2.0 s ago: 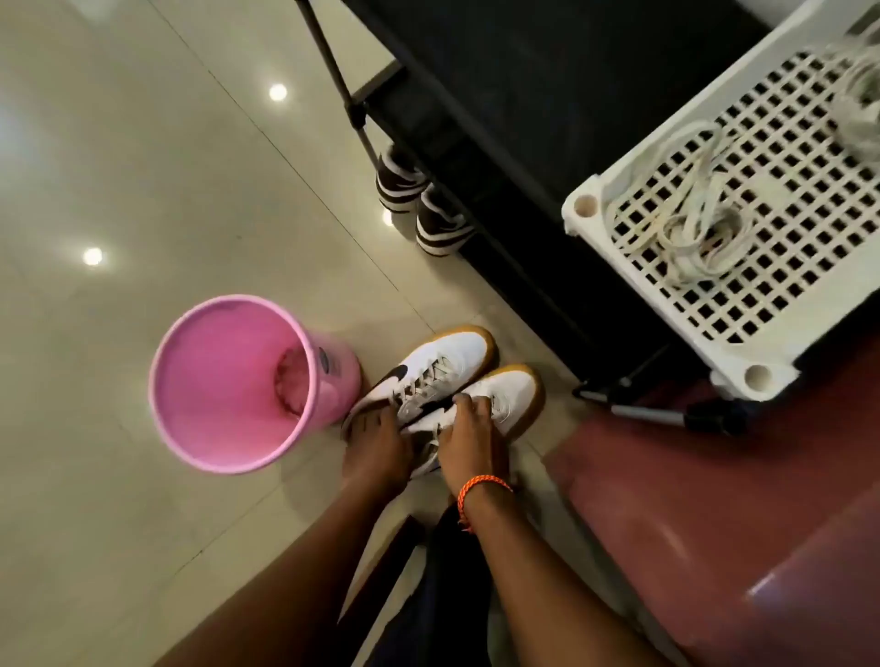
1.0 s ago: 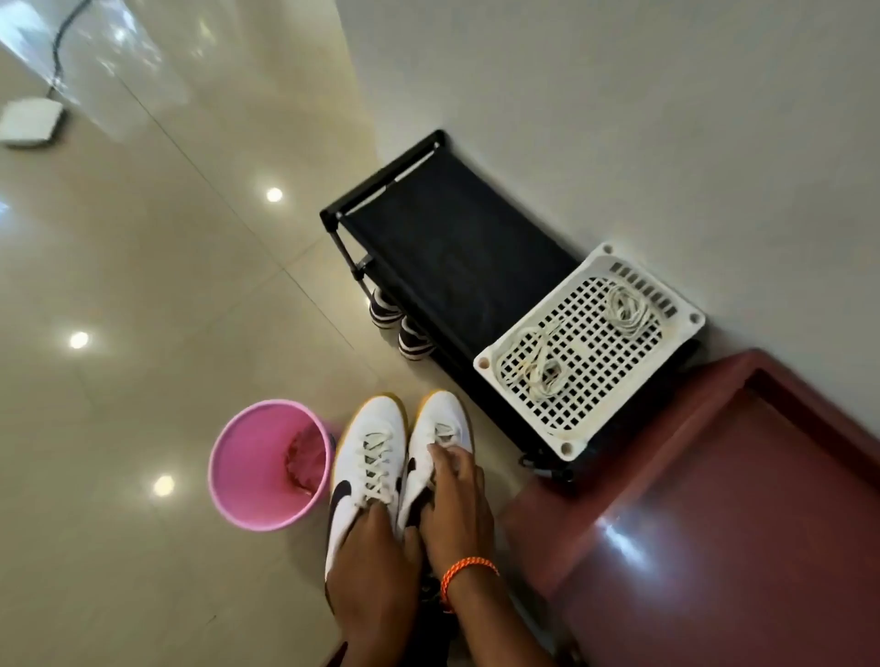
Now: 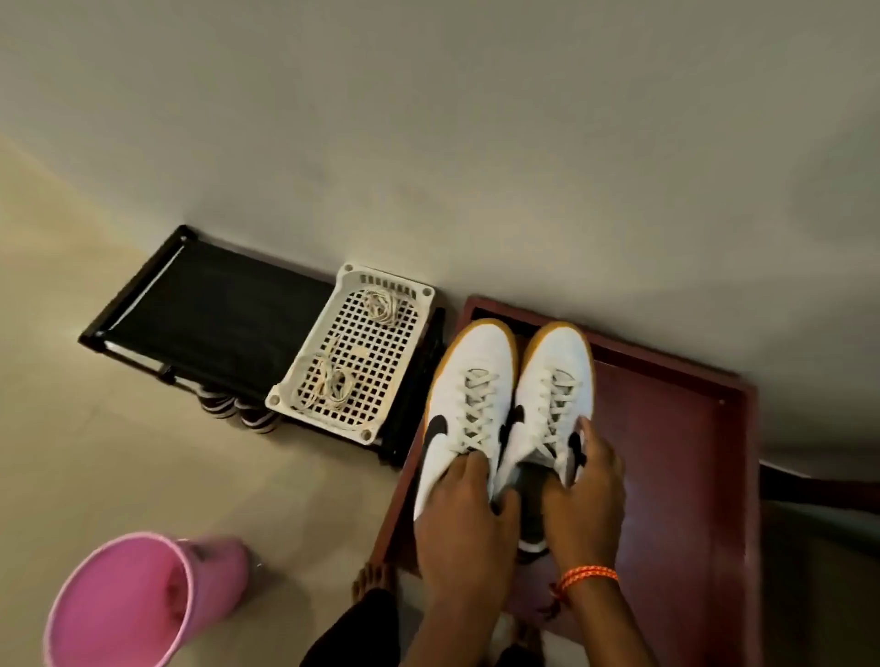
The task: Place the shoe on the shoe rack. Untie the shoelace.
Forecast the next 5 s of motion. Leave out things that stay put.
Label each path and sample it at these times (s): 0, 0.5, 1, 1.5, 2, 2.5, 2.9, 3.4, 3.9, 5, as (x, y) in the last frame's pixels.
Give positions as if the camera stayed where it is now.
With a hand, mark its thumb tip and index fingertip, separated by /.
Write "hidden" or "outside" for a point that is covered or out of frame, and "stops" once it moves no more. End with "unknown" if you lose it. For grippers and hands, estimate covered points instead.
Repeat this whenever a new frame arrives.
white sneaker with gum sole: (467, 413) (529, 425) (571, 492) (602, 531) (601, 524) (604, 531) (606, 530) (606, 530) (598, 525) (630, 534)
white sneaker with gum sole: (550, 413) (602, 440) (559, 567) (527, 580) (522, 525) (517, 495) (517, 495) (524, 502) (518, 495) (515, 492)
white shoelace: (557, 408) (610, 437) (565, 546) (527, 602) (520, 547) (521, 538) (522, 531) (523, 522) (521, 480) (521, 471)
white shoelace: (474, 408) (537, 422) (574, 495) (612, 514) (612, 499) (617, 522) (632, 519) (624, 524) (594, 501) (648, 596)
left hand: (515, 487)/(493, 495) (556, 492)/(542, 480) (529, 502)/(530, 467) (567, 490)/(579, 467) (566, 494)/(542, 438) (602, 469)/(600, 444) (599, 463)/(600, 468) (598, 440)/(598, 456) (535, 425)/(540, 411) (520, 417)/(535, 415)
right hand: (557, 461)/(584, 416) (578, 477)/(637, 435) (580, 532)/(634, 502) (578, 521)/(636, 471) (565, 502)/(624, 446) (623, 478)/(621, 465) (683, 462)/(670, 469) (721, 475)/(709, 497) (568, 480)/(600, 445) (808, 513)/(774, 504)

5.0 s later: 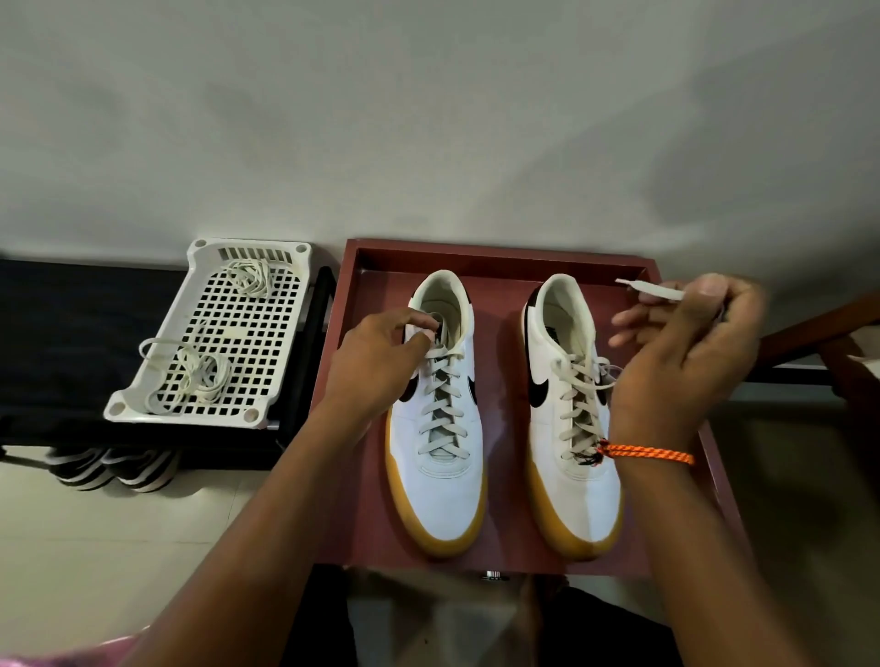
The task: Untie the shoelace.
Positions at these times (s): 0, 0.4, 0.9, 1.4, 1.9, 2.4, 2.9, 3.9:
white shoelace: (441, 392) (442, 387) (442, 372) (442, 377) (443, 392) (443, 398) (445, 394) (441, 411)
white shoelace: (583, 392) (565, 388) stops
left hand: (423, 330)/(440, 323) (454, 356)/(444, 351) (358, 247)/(371, 263) (396, 336)/(403, 356) (450, 331)/(437, 331) (426, 346)/(438, 349) (410, 343)/(437, 353) (452, 392)/(439, 360)
right hand: (726, 274)/(693, 283) (484, 359)/(473, 334) (486, 318)/(477, 326) (495, 351)/(502, 367) (451, 354)/(450, 342) (447, 398)/(455, 362) (445, 394)/(434, 366) (448, 349)/(444, 354)

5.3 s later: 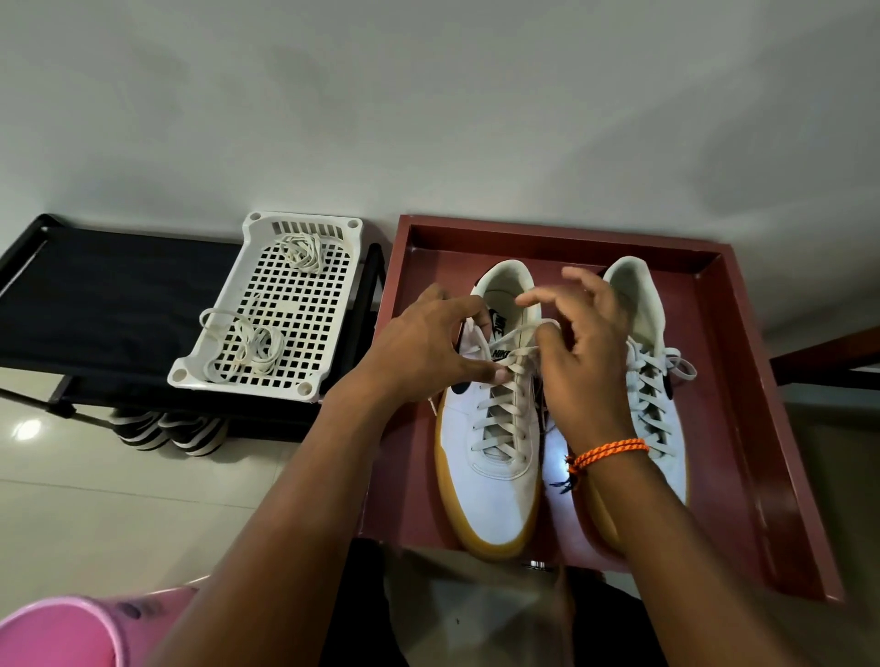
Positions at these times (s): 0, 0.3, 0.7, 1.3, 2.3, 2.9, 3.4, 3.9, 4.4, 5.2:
white shoelace: (507, 369) (496, 401) (508, 361) (508, 361) (524, 354) (500, 359) (499, 381) (505, 368) (501, 393) (500, 364)
left hand: (512, 376)/(490, 331) (502, 374)/(488, 334) (513, 375)/(488, 331) (511, 375)/(488, 330) (529, 355)/(521, 341) (423, 267)/(441, 269) (499, 321)/(508, 327) (493, 322)/(508, 313) (512, 332)/(520, 344) (470, 301)/(489, 296)
right hand: (546, 326)/(519, 314) (499, 348)/(492, 352) (547, 303)/(533, 306) (554, 303)/(540, 315) (649, 257)/(643, 255) (532, 300)/(523, 297) (523, 362)/(517, 320) (508, 379)/(528, 335) (505, 376)/(522, 330) (504, 377)/(527, 339)

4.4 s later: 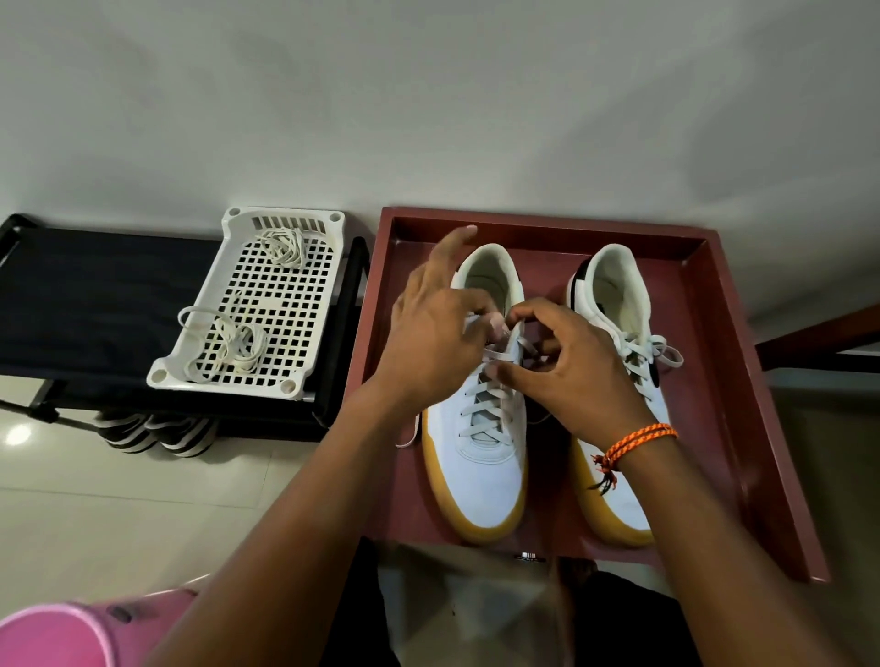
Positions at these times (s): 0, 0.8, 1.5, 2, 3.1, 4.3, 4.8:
white shoelace: (487, 385) (485, 356) (483, 356) (477, 362) (479, 374) (482, 355) (486, 393)
left hand: (496, 323)/(504, 335) (453, 293)/(472, 287) (443, 260)/(443, 273) (417, 259)/(418, 261) (457, 321)/(440, 344) (442, 288)/(432, 269) (502, 339)/(507, 349)
right hand: (490, 368)/(506, 321) (489, 369)/(512, 329) (487, 369)/(508, 328) (492, 335)/(495, 340) (476, 383)/(486, 327) (493, 368)/(516, 332) (490, 362)/(510, 324)

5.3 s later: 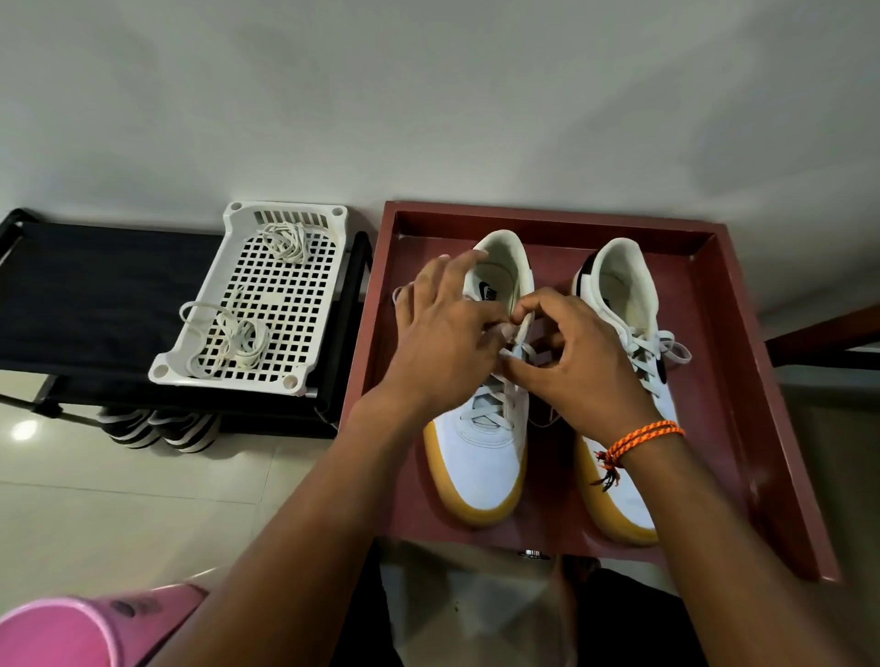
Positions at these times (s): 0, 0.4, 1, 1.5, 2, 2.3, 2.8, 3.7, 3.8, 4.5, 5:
white shoelace: (491, 388) (485, 346) (484, 345) (487, 341) (474, 351) (479, 357) (479, 372) (484, 356) stops
left hand: (504, 332)/(510, 338) (449, 268)/(470, 266) (459, 263)/(471, 262) (468, 268)/(482, 299) (408, 252)/(421, 276) (435, 280)/(439, 277) (468, 309)/(481, 299) (470, 311)/(461, 277) stops
right hand: (495, 356)/(516, 318) (494, 361)/(515, 323) (492, 359)/(515, 322) (493, 359)/(514, 320) (495, 358)/(511, 326) (497, 353)/(499, 355) (490, 347)/(481, 344) (511, 321)/(499, 346) (517, 319)/(500, 327) (503, 330)/(481, 325) (522, 315)/(500, 331)

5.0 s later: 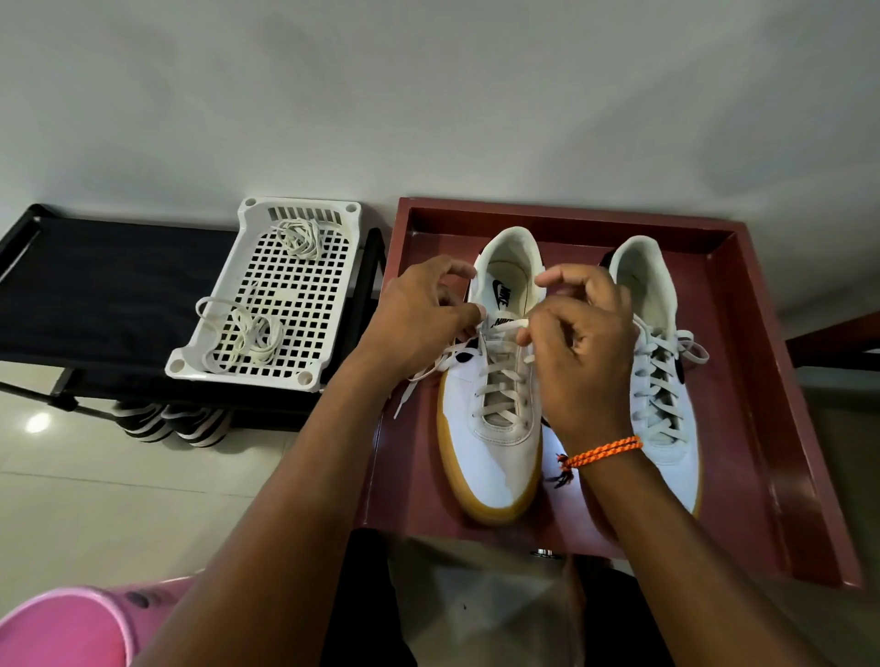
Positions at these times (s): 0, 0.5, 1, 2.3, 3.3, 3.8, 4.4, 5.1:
white shoelace: (499, 353) (500, 354) (498, 356) (502, 379) (505, 369) (508, 370) (508, 365) (508, 343)
left hand: (480, 310)/(476, 275) (481, 308)/(476, 276) (478, 310)/(476, 277) (516, 335)/(521, 362) (522, 342)/(521, 351) (519, 339)/(525, 346) (516, 333)/(523, 342) (502, 277)/(504, 293)
right hand: (541, 313)/(518, 329) (531, 317)/(515, 344) (516, 322)/(498, 343) (498, 394)/(516, 299) (500, 377)/(524, 298) stops

